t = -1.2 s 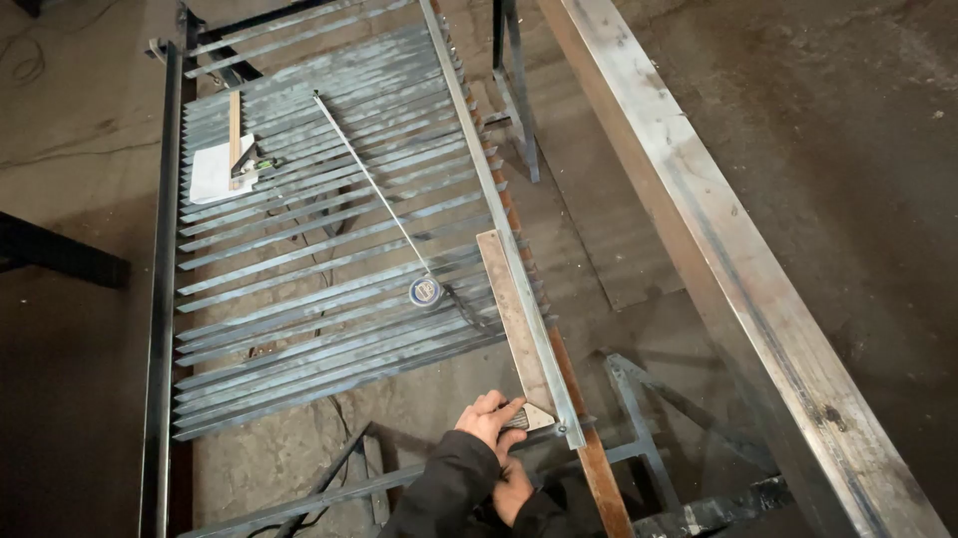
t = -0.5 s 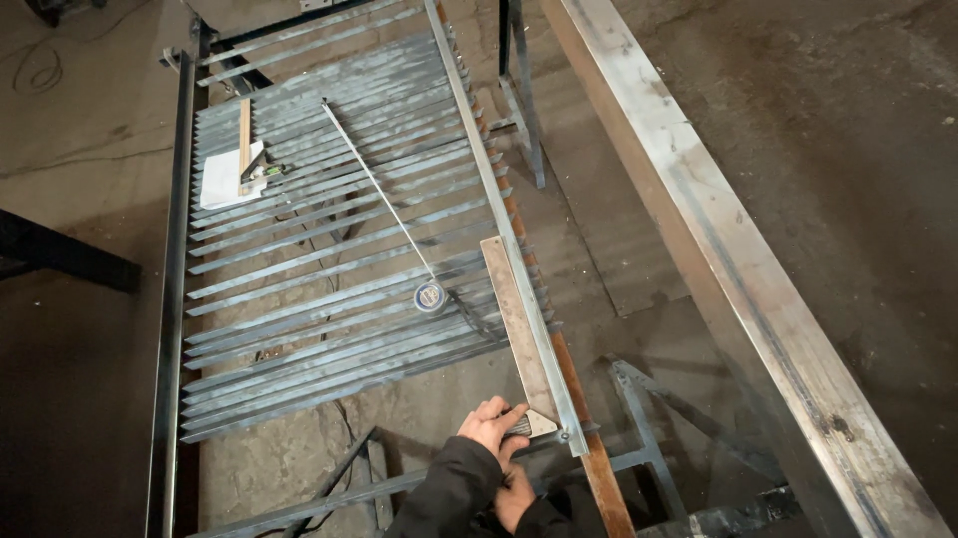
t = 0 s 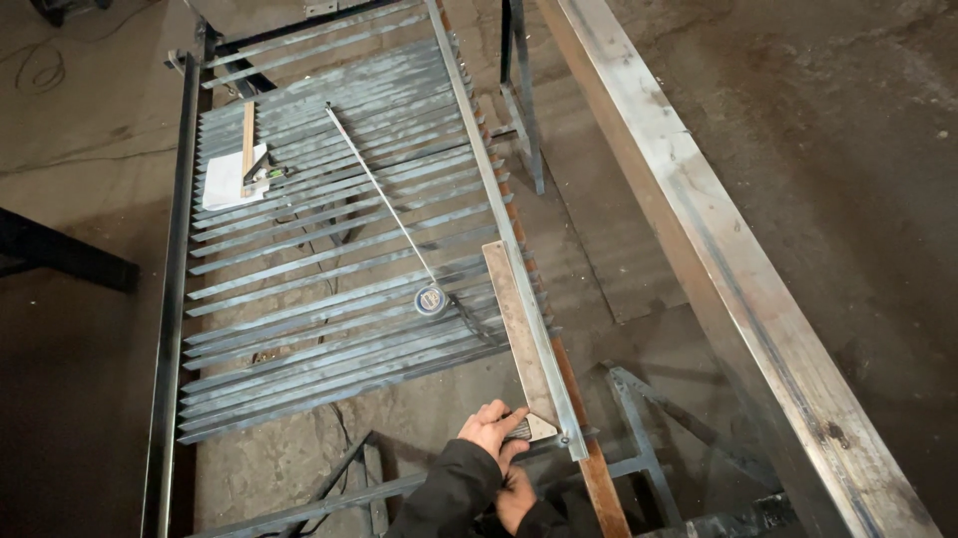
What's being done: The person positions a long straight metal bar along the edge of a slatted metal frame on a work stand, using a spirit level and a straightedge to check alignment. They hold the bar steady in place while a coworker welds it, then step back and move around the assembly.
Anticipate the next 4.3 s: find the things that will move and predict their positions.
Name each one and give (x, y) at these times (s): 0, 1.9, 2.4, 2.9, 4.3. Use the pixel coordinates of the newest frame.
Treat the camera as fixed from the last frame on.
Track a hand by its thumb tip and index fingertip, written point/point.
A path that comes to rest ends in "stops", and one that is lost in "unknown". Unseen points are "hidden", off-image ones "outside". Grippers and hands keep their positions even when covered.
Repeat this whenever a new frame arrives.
metal try square: (522, 351) (515, 357) (485, 383) (458, 365) (454, 375)
left hand: (523, 447)/(526, 409) (519, 465)/(514, 418) (500, 494)/(490, 446) (475, 481)/(467, 435) (474, 486)/(463, 439)

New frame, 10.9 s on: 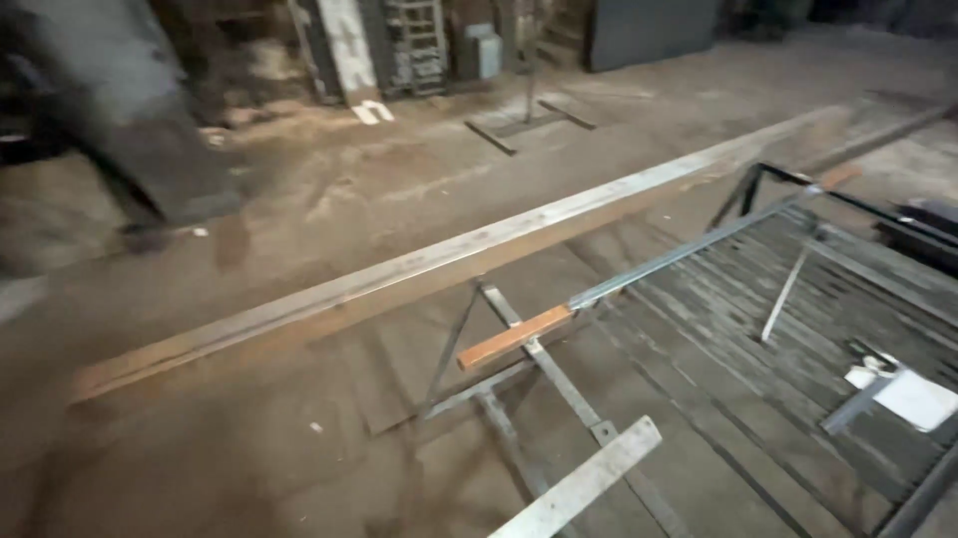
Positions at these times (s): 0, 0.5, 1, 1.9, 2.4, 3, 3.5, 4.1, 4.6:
metal try square: hidden hidden (598, 419) (567, 349) (579, 334) (592, 337) (577, 329) (555, 356) (543, 382)

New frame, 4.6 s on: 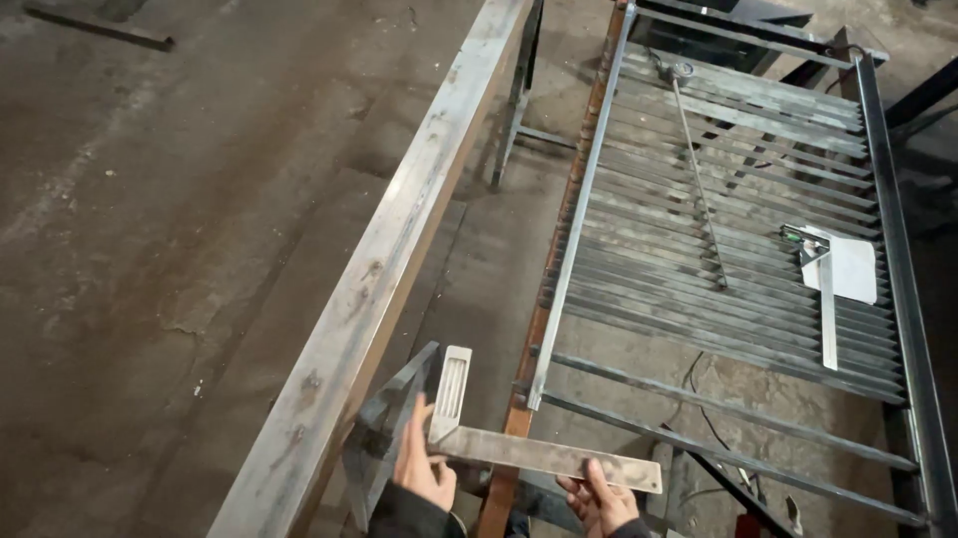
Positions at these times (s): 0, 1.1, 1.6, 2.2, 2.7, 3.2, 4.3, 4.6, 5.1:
metal try square: (524, 454) (580, 426) (581, 426) (582, 427) (580, 423) (581, 438) (577, 426) stops
left hand: (446, 461)/(425, 407) (498, 395)/(492, 359) (501, 397)/(495, 358) (508, 395)/(497, 353) stops
right hand: (596, 465)/(584, 469) (629, 441)/(616, 447) (630, 441)/(615, 449) (632, 443)/(619, 451) (630, 437)/(615, 445) (640, 453)/(615, 466) (666, 467)/(661, 466) stops

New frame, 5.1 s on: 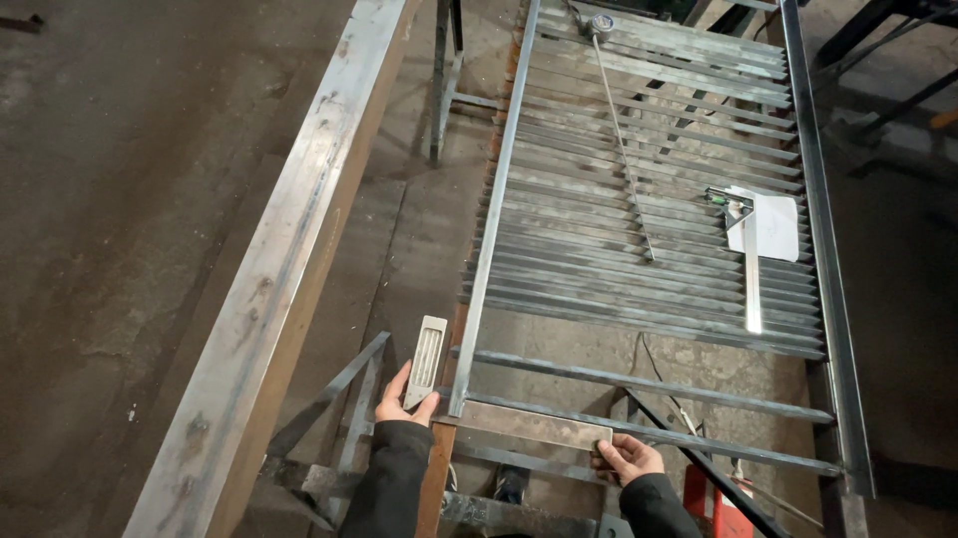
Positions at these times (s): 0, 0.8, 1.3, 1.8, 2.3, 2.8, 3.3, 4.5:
metal try square: (507, 420) (508, 420) (507, 420) (503, 420) (505, 423) (505, 422) (507, 422) (456, 503)
left hand: (433, 395)/(410, 362) (433, 394)/(409, 364) (434, 395)/(406, 368) (431, 395)/(404, 371) (432, 395)/(404, 372) (431, 393)/(403, 372) (428, 392)/(405, 369) (355, 484)/(340, 458)
right hand: (605, 443)/(601, 441) (609, 443)/(612, 436) (605, 451)/(614, 437) (603, 448)/(612, 435) (596, 452)/(613, 429) (600, 457)/(603, 424) (604, 457)/(603, 427) (608, 496)/(610, 470)

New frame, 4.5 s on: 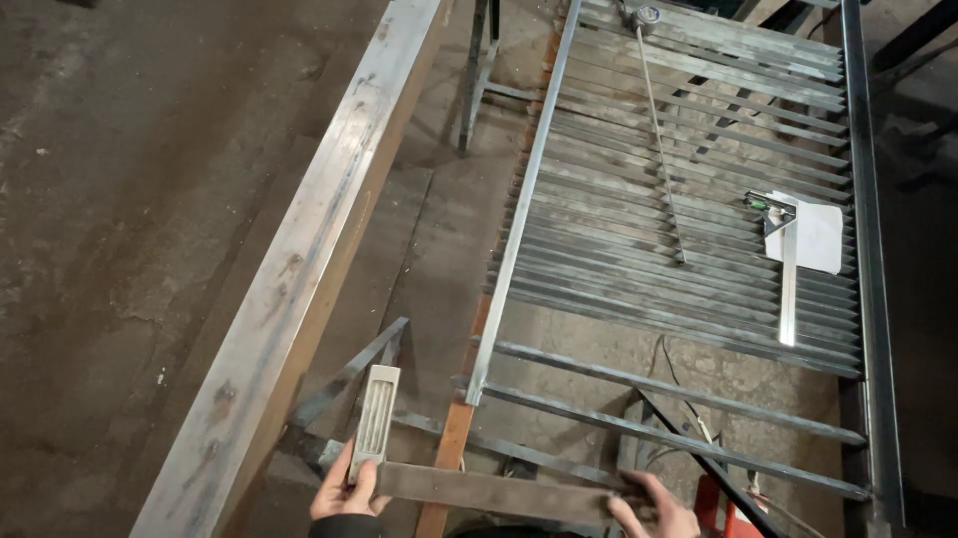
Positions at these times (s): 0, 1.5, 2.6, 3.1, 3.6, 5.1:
metal try square: (472, 492) (537, 345) (506, 336) stops
left hand: (375, 464)/(362, 438) (494, 449)/(487, 427) (488, 414)/(493, 412) (486, 415)/(491, 410) (489, 415)/(493, 411) (485, 429)/(490, 427)
right hand: (625, 499)/(628, 474) (562, 486)/(532, 430) (528, 443)/(514, 410) (527, 441)/(513, 411) (529, 441)/(513, 411) (567, 450)/(582, 411)

